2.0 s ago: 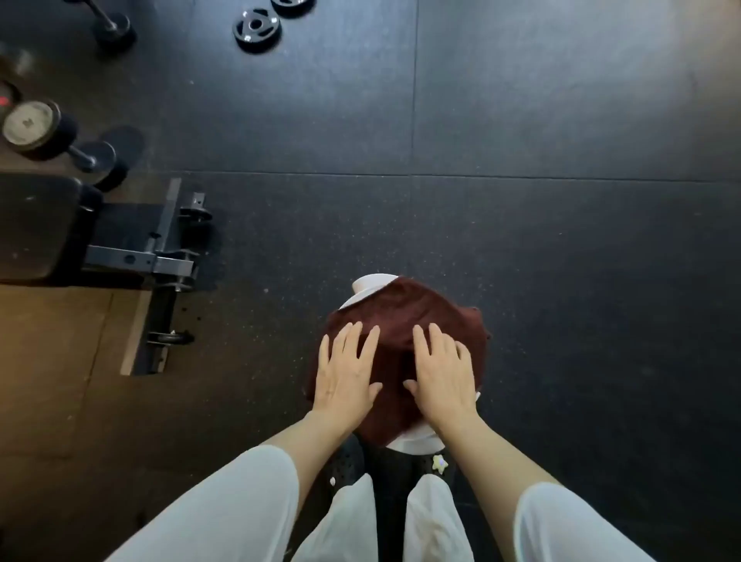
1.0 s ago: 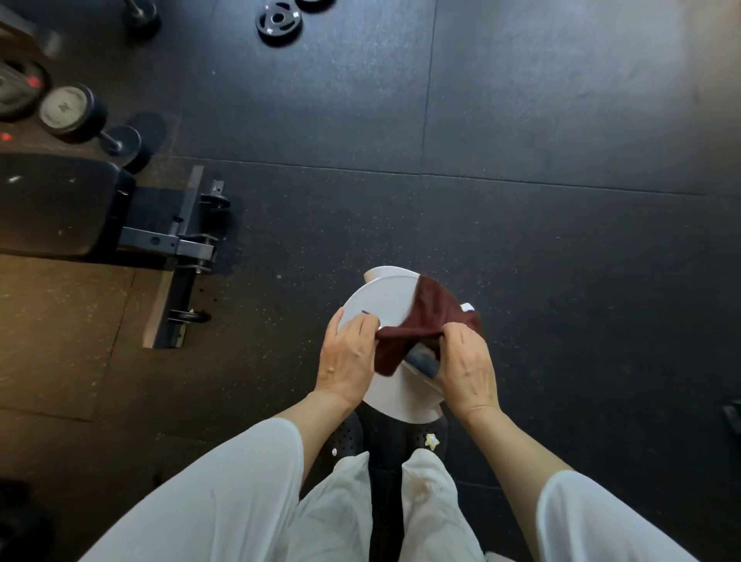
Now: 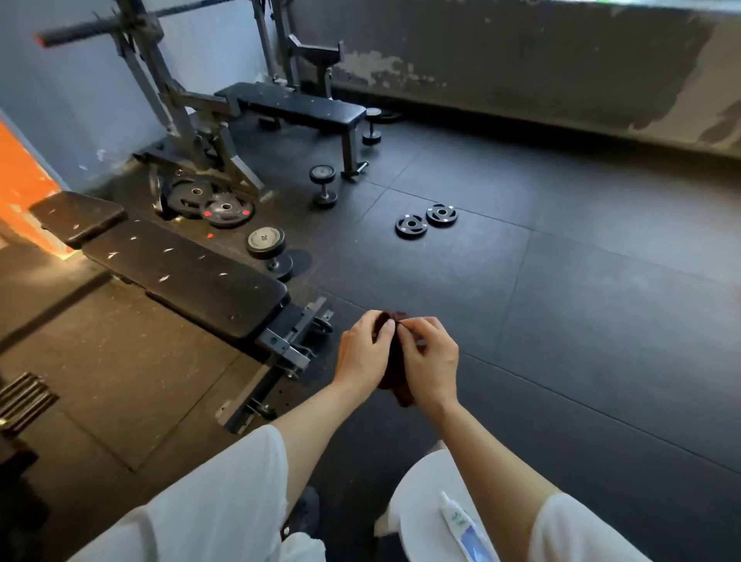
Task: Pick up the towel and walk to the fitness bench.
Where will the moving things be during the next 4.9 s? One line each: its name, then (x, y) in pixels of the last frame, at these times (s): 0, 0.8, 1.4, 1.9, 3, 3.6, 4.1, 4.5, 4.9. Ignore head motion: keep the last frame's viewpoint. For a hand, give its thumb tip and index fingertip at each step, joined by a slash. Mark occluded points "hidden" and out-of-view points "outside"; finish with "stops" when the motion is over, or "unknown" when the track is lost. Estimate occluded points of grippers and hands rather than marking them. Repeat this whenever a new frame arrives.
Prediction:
dark maroon towel: (395, 359) (278, 188) (370, 106) (353, 76) (349, 63) (341, 75) (351, 76) (347, 75) (347, 84)
left hand: (389, 321)/(393, 322) (275, 160)/(272, 155) (352, 96)/(353, 89) (344, 70)/(342, 68) (344, 64)/(343, 61) (338, 77)/(336, 72) (354, 82)/(351, 79) (349, 81)/(347, 81) (345, 86)/(343, 85)
right hand: (401, 327)/(393, 328) (282, 194)/(274, 150) (375, 102)/(372, 81) (354, 77)/(355, 66) (351, 64)/(346, 58) (343, 75)/(334, 76) (347, 74)/(348, 70) (340, 72)/(338, 73) (347, 83)/(344, 88)

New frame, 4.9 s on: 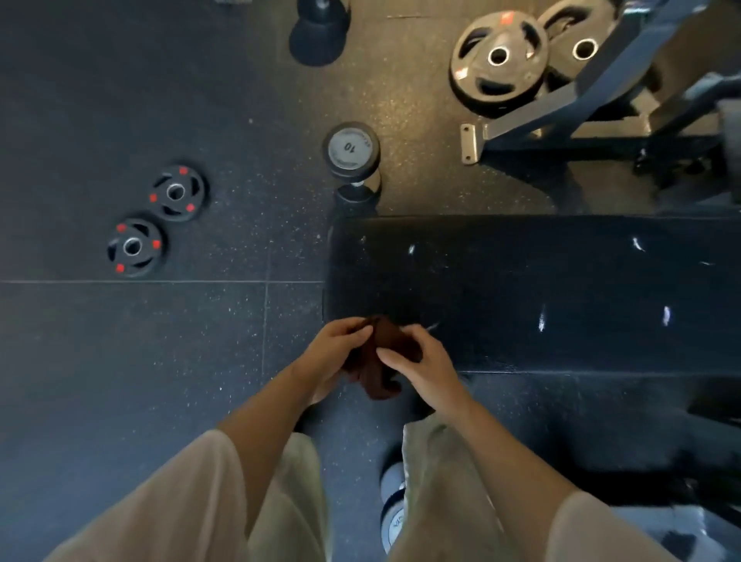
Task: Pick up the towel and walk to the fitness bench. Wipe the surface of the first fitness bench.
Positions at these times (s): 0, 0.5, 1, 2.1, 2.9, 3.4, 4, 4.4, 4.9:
dark maroon towel: (379, 357) (360, 332) (354, 323) (369, 355) (354, 344) (353, 291) (345, 265) (344, 259) (376, 253)
left hand: (373, 327)/(386, 331) (325, 353)/(319, 328) (321, 334)/(320, 319) (325, 347)/(323, 332) (327, 351)/(318, 330) (324, 320)/(322, 301) (329, 306)/(323, 290) (330, 303)/(321, 284) (333, 310)/(325, 288)
right hand: (376, 351)/(389, 339) (333, 357)/(340, 321) (347, 329)/(330, 307) (376, 363)/(359, 342) (346, 350)/(325, 320) (336, 290)/(325, 265) (330, 265)/(333, 239) (332, 256)/(325, 236) (365, 249)/(361, 227)

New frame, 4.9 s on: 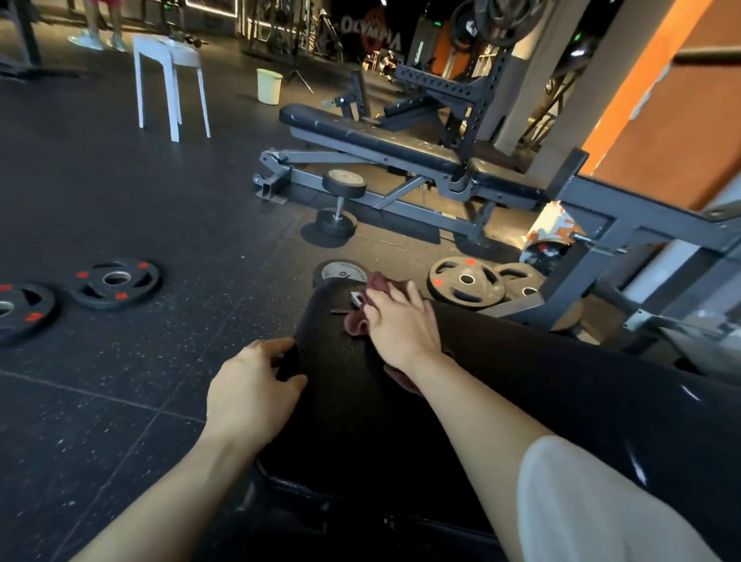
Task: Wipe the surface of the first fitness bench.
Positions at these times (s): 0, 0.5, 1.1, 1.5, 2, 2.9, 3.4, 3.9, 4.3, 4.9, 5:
dark maroon towel: (380, 319) (423, 345) (406, 381) (419, 414) (387, 455) (320, 454) (384, 469) (430, 475) (402, 481) (456, 487) (441, 481)
left hand: (299, 371)/(299, 332) (329, 404)/(322, 345) (326, 447)/(328, 382) (317, 458)/(325, 402) (246, 466)/(273, 428) (246, 475)/(266, 439) (281, 501)/(305, 434) (316, 521)/(326, 445) (300, 515)/(311, 425) (304, 519)/(311, 417) (297, 515)/(299, 406)
right hand: (371, 300)/(368, 283) (414, 322)/(414, 304) (386, 363)/(384, 331) (393, 397)/(395, 358) (353, 454)/(356, 399) (306, 505)/(296, 431) (363, 518)/(361, 444) (405, 527)/(403, 458) (383, 516)/(385, 462) (436, 528)/(436, 473) (412, 525)/(420, 470)

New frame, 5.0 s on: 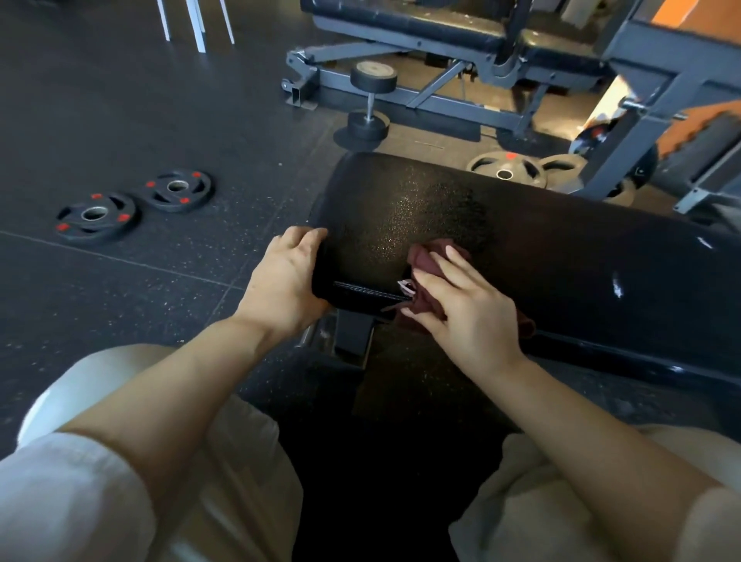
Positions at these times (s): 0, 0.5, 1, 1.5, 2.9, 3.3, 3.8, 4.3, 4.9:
dark maroon towel: (435, 285) (335, 262) (389, 271) (460, 260) (479, 206) (487, 207) (470, 201) (524, 204) (557, 239)
left hand: (328, 303)/(325, 233) (269, 295)/(300, 251) (291, 279)/(316, 231) (388, 270)/(402, 243) (430, 217)/(436, 193) (433, 214)/(437, 186) (436, 217)/(439, 189) (503, 220)/(512, 209) (485, 228)/(484, 228)
right hand: (412, 314)/(419, 278) (329, 290)/(313, 242) (357, 297)/(375, 236) (445, 258)/(444, 232) (450, 189)/(459, 173) (462, 190)/(471, 173) (447, 189)/(450, 170) (509, 197)/(511, 179) (528, 227)/(540, 207)

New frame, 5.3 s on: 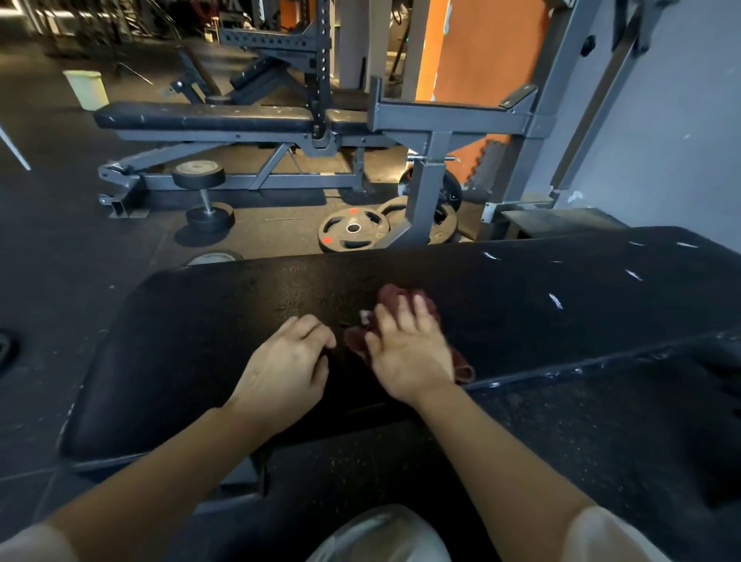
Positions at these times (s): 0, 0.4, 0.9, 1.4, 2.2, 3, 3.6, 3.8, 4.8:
dark maroon towel: (401, 330) (432, 348) (417, 354) (457, 329) (427, 345) (488, 356) (484, 356) (487, 358) (524, 316)
left hand: (316, 363)/(329, 351) (288, 403)/(297, 380) (293, 407)/(302, 390) (382, 364)/(385, 337) (376, 369)/(375, 350) (441, 405)/(453, 367) stops
right hand: (372, 328)/(379, 298) (406, 341)/(412, 320) (398, 355)/(400, 327) (440, 333)/(436, 305) (423, 355)/(408, 327) (475, 396)/(468, 333) (471, 399)/(467, 333) (485, 395)/(475, 334) (528, 338)/(518, 292)

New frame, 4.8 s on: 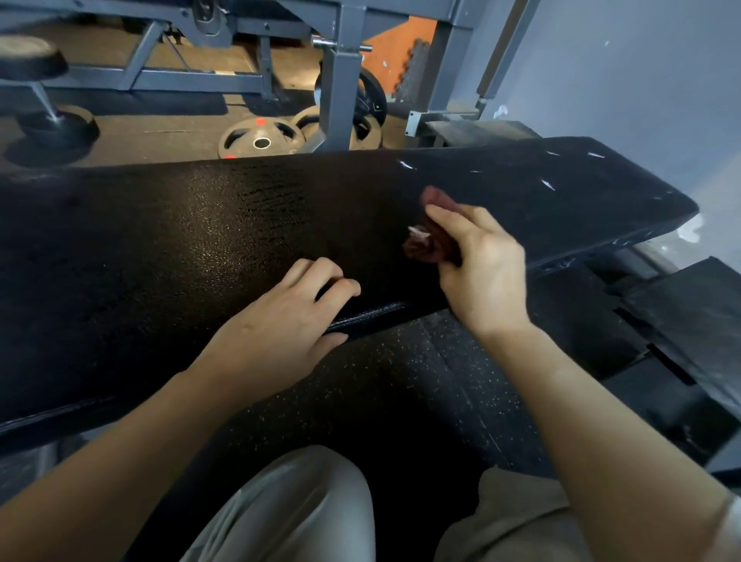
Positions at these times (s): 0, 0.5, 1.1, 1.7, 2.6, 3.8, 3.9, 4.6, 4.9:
dark maroon towel: (435, 229) (415, 274) (346, 228) (329, 159) (311, 149) (399, 152) (436, 148) (417, 168) (412, 172)
left hand: (344, 337)/(356, 293) (343, 337)/(354, 295) (306, 237)/(318, 228) (296, 191)/(295, 180) (297, 195)/(295, 182) (377, 181)/(374, 151) (380, 183)/(375, 152) (375, 178)/(375, 156) (377, 177)/(375, 159)
right hand: (439, 255)/(430, 201) (422, 294)/(406, 257) (354, 250)/(335, 224) (321, 175)/(317, 151) (314, 157)/(297, 140) (403, 170)/(386, 145) (435, 162)/(425, 144) (419, 193)/(404, 168) (406, 195)/(395, 168)

